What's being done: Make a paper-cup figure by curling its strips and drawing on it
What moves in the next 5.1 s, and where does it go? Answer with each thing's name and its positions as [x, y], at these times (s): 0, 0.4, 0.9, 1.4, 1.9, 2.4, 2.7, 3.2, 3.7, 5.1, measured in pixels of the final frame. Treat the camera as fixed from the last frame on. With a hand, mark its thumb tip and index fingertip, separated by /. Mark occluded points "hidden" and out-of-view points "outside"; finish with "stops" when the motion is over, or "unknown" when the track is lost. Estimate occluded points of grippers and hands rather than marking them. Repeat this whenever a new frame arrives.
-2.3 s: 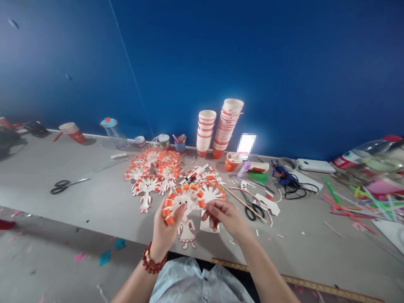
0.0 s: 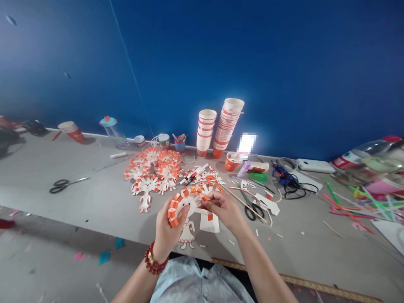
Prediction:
right hand: [201, 200]/[204, 204] [206, 200]/[204, 206] [200, 203]/[206, 205] [207, 212]/[210, 205] [208, 206]/[205, 206] [202, 209]/[208, 210] [203, 207]/[209, 207] [210, 208]/[209, 209] [206, 211]/[203, 209] [204, 213]/[207, 211]

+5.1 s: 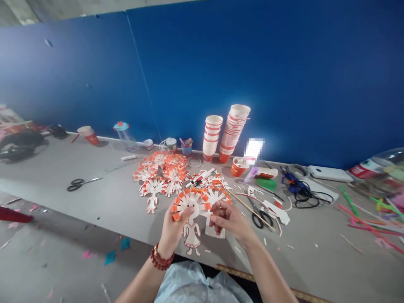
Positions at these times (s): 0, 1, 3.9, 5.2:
paper-cup doll with curled orange hair and drawn face: [191, 215] [189, 211] hidden [149, 193]
left hand: [192, 207]/[190, 199] [186, 204]/[182, 200] [191, 200]/[190, 186] [218, 246]/[225, 217]
right hand: [210, 216]/[212, 215] [191, 220]/[194, 225] unknown

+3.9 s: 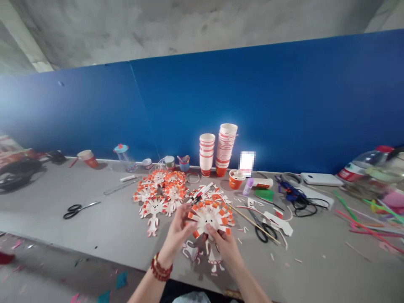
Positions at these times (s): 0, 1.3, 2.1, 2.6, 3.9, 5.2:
blank paper-cup cutout with orange-tipped strips: [219, 219] [219, 219] [219, 219] [219, 219] [195, 206] [214, 226]
small red-outlined paper doll body: [191, 251] hidden [196, 249] [198, 218] hidden hidden
left hand: [193, 215]/[191, 201] [224, 265]/[228, 232] [195, 256]/[199, 235] [204, 227]/[201, 214] [187, 218]/[177, 201] [211, 254]/[214, 247]

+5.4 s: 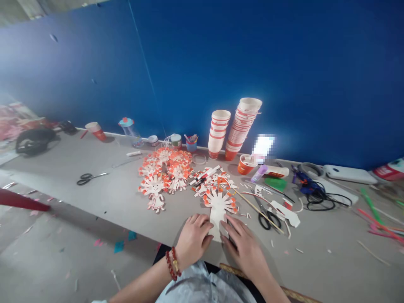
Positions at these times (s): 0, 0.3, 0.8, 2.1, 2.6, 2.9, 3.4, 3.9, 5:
left hand: [211, 235]/[215, 229] [209, 232]/[214, 229] [199, 194]/[196, 190] [218, 215]/[222, 211] [215, 236]/[225, 228] [220, 240]/[225, 226] [220, 241]/[225, 224] [221, 243]/[224, 222] [218, 234]/[224, 221]
right hand: [226, 235]/[220, 224] [230, 235]/[223, 222] [237, 242]/[225, 227] [234, 233]/[229, 227] [233, 229]/[227, 225] [231, 229]/[225, 226] stops

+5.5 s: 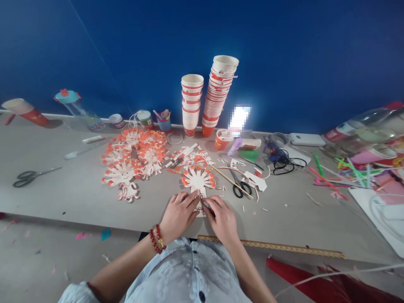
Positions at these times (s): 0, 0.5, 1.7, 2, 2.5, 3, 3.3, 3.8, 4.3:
small red-outlined paper doll body: [200, 206] [200, 206] [204, 214] [207, 213] [215, 210] [227, 215] stops
black-handled scissors: [240, 186] [240, 186] [235, 180] [237, 186] [248, 206] [246, 228] [247, 233] [243, 234] [242, 233]
long wooden stick: [231, 182] [231, 182] [233, 176] [222, 178] stops
left hand: [198, 210]/[202, 197] [199, 211]/[201, 196] [208, 201]/[205, 205] [213, 199]/[208, 204] [224, 201]/[219, 205] [237, 208]/[231, 211] [239, 210]/[231, 214] [238, 214]/[231, 218] [237, 214]/[230, 219]
right hand: [207, 206]/[203, 201] [211, 207]/[205, 202] [237, 186]/[236, 188] [241, 190]/[245, 192] [252, 210]/[257, 217] [250, 243]/[242, 236] [258, 253]/[243, 242] [247, 256]/[247, 246] [241, 252]/[248, 246]

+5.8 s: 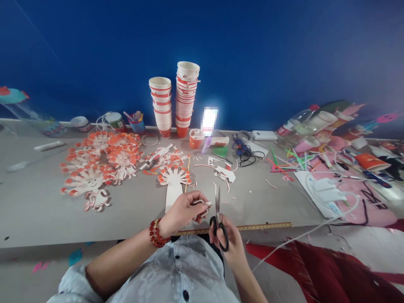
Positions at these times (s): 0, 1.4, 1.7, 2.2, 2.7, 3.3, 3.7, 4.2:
small red-outlined paper doll body: [203, 210] [197, 209] stops
black-handled scissors: [218, 221] [214, 224] [214, 224] [212, 223] [210, 223] [209, 223] stops
left hand: [212, 203]/[207, 207] [207, 205]/[203, 209] [207, 205]/[203, 209] [206, 206]/[201, 210] stops
right hand: [216, 227]/[216, 233] [215, 235]/[220, 237] [210, 234]/[219, 236] [207, 233]/[218, 234] [206, 234]/[215, 234] [213, 235]/[210, 232] [210, 234]/[211, 231] [208, 233]/[211, 231]

